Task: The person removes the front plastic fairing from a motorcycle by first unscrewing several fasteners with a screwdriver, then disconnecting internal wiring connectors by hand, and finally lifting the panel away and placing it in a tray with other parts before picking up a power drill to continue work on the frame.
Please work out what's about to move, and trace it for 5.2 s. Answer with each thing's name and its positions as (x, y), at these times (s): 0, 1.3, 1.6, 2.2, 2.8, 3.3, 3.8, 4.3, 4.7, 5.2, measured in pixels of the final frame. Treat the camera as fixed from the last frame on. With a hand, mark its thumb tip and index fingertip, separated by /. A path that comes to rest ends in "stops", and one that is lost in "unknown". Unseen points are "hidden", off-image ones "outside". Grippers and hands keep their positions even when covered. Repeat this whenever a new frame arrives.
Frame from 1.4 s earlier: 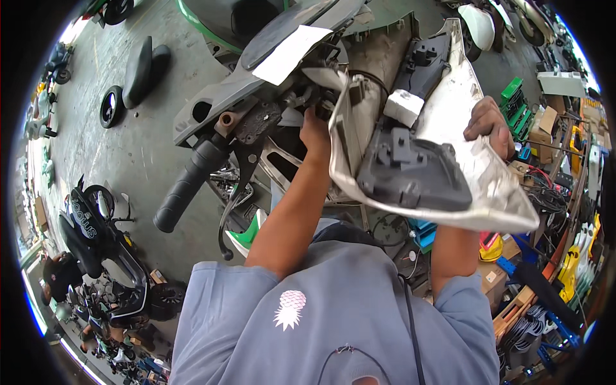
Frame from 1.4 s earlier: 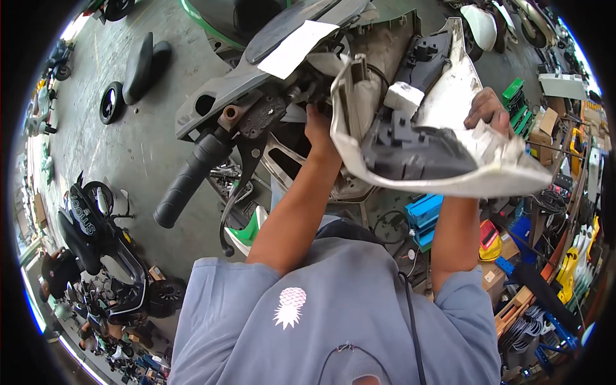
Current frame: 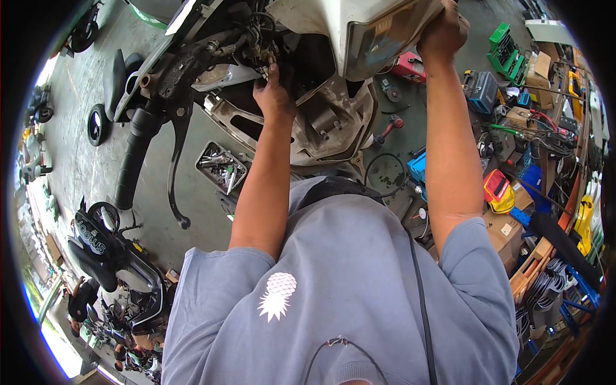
white plastic front fairing: (371, 24) (364, 13) (364, 10) (368, 11) (365, 15) (364, 15) (375, 75) (339, 110) (339, 113) (327, 124)
wiring harness with connectors: (268, 60) (271, 68) (274, 70) (268, 77) (264, 78) (264, 79) (266, 78) (267, 80) (274, 74) (271, 80)
left hand: (275, 64)/(269, 62) (280, 76)/(267, 74) (283, 83)/(281, 79) (279, 88)/(274, 83) (274, 87)/(271, 82) (270, 88)/(267, 84) (268, 88)/(265, 84) (274, 89)/(272, 88) (272, 89)/(272, 86) (279, 87)/(281, 86)
right hand: outside (421, 0)/outside outside (420, 1)/outside (420, 2)/outside (420, 3)/outside (434, 72)/(420, 84) (349, 148)/(377, 154) (332, 157)/(353, 151) (269, 68)/(279, 75)

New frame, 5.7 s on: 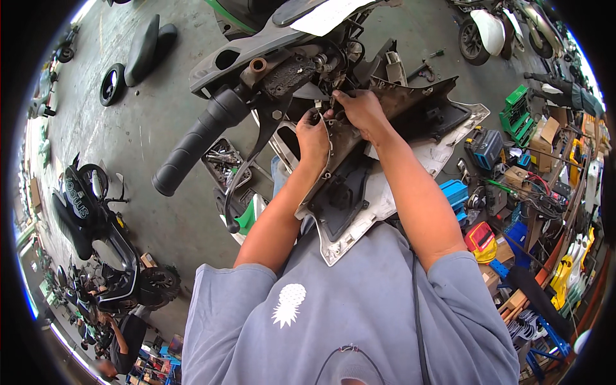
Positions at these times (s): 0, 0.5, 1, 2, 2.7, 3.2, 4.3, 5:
white plastic front fairing: (368, 159) (368, 159) (368, 159) (374, 161) (380, 163) (375, 157) (373, 166) (359, 158)
wiring harness with connectors: (326, 102) (326, 101) (331, 100) (326, 98) (335, 93) (327, 78) (331, 81) (326, 81)
left hand: (329, 109)/(329, 108) (330, 108)/(328, 107) (326, 110)/(319, 110) (326, 108)/(313, 101) (344, 117)/(334, 105) (337, 106)/(330, 80) (320, 82)/(307, 75) (322, 87)/(307, 80)
right hand: (335, 93)/(339, 105) (336, 95)/(337, 101) (340, 93)/(343, 95) (366, 101)/(370, 97) (354, 82)/(360, 74) (349, 77)/(354, 71) (355, 93)/(354, 82) (334, 84)/(339, 73)

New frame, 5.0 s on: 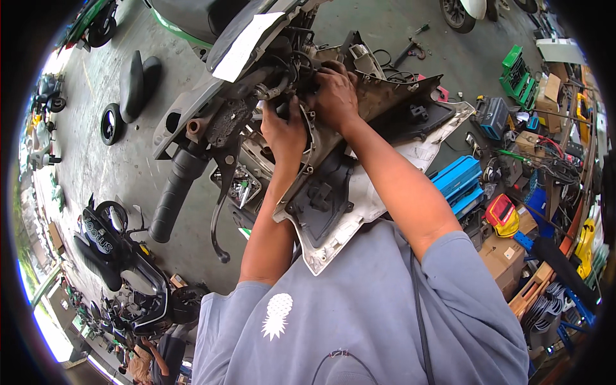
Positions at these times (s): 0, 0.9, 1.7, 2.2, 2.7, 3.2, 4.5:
white plastic front fairing: (348, 162) (378, 153) (370, 163) (369, 164) (367, 164) (363, 164) (366, 143)
wiring harness with connectors: (298, 91) (308, 96) (306, 100) (306, 102) (305, 106) (303, 109) hidden
left hand: (294, 101)/(279, 96) (309, 109)/(319, 107) (309, 104)/(317, 98) (310, 108)/(319, 108) (304, 109)/(316, 102) (302, 121)/(311, 114) (320, 178)/(306, 147)
right hand: (308, 92)/(311, 79) (320, 89)/(316, 78) (317, 87)/(317, 81) (319, 107)/(315, 96) (321, 110)/(314, 98) (320, 116)/(318, 107) (333, 64)/(339, 52)

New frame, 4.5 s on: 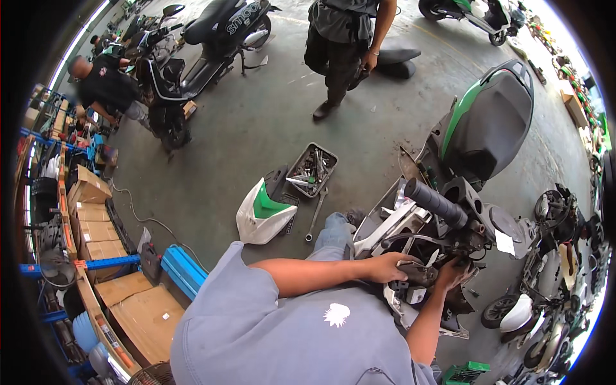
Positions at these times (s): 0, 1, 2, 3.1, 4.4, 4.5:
white plastic front fairing: (419, 296) (416, 305) (415, 301) (417, 291) (417, 260) (419, 261)
left hand: (404, 280)/(421, 264) (395, 279)/(410, 269) (440, 284)/(474, 251) (499, 131)/(473, 124) (407, 264)/(403, 249) (408, 265)/(405, 252)

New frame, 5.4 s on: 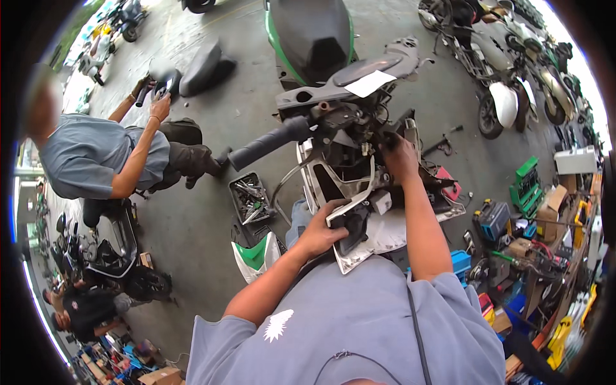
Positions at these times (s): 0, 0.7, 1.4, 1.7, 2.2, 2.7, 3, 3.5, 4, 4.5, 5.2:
white plastic front fairing: (385, 214) (400, 214) (395, 209) (390, 210) (384, 211) stops
left hand: (347, 234)/(349, 204) (351, 240)/(356, 206) (369, 187)/(367, 172) (361, 172)/(367, 160) (376, 164)/(369, 159) (358, 166)/(363, 168) (360, 170)/(363, 168) (374, 171)/(374, 172) (389, 183)/(391, 179) (372, 198)/(376, 194) (365, 204)/(369, 197)
right hand: (381, 145)/(388, 135) (387, 136)/(391, 135) (386, 153)/(394, 153) (384, 153)/(392, 149) (384, 139)/(388, 133) (384, 136)/(386, 132) (384, 138)/(386, 133) (389, 140)/(392, 132) (398, 152)/(397, 140) (393, 164)/(397, 155) (399, 144)/(399, 141)

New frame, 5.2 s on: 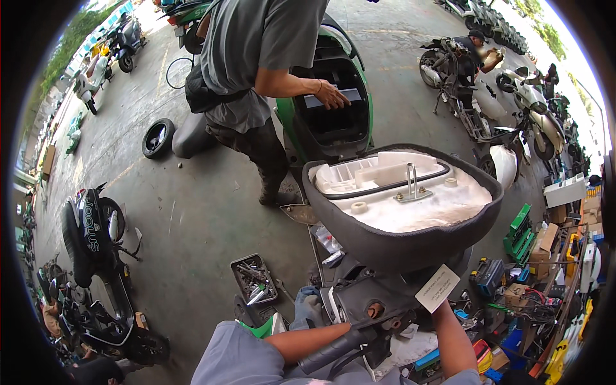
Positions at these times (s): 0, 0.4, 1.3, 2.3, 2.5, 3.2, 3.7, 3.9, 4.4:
white plastic front fairing: (406, 348) (406, 348) (406, 348) (403, 325) (403, 328) (397, 330) stops
wiring harness with connectors: hidden hidden hidden (386, 272) (391, 265) (383, 250) (384, 249) (387, 253) (389, 255)
left hand: (385, 316)/(387, 306) (383, 316)/(385, 305) (349, 89)/(339, 50) (386, 326)/(375, 304) (397, 321)/(383, 308) (377, 269)/(379, 257) (368, 270)/(375, 257) (371, 269)/(384, 256) (383, 270)/(384, 259)
right hand: (419, 261)/(418, 254) (430, 251)/(422, 247) (424, 269)/(418, 262) (402, 287)/(409, 280) (402, 274)/(408, 264) (399, 253)/(403, 244) (397, 263)/(397, 255) (399, 264)/(398, 257) (399, 269)/(399, 259)

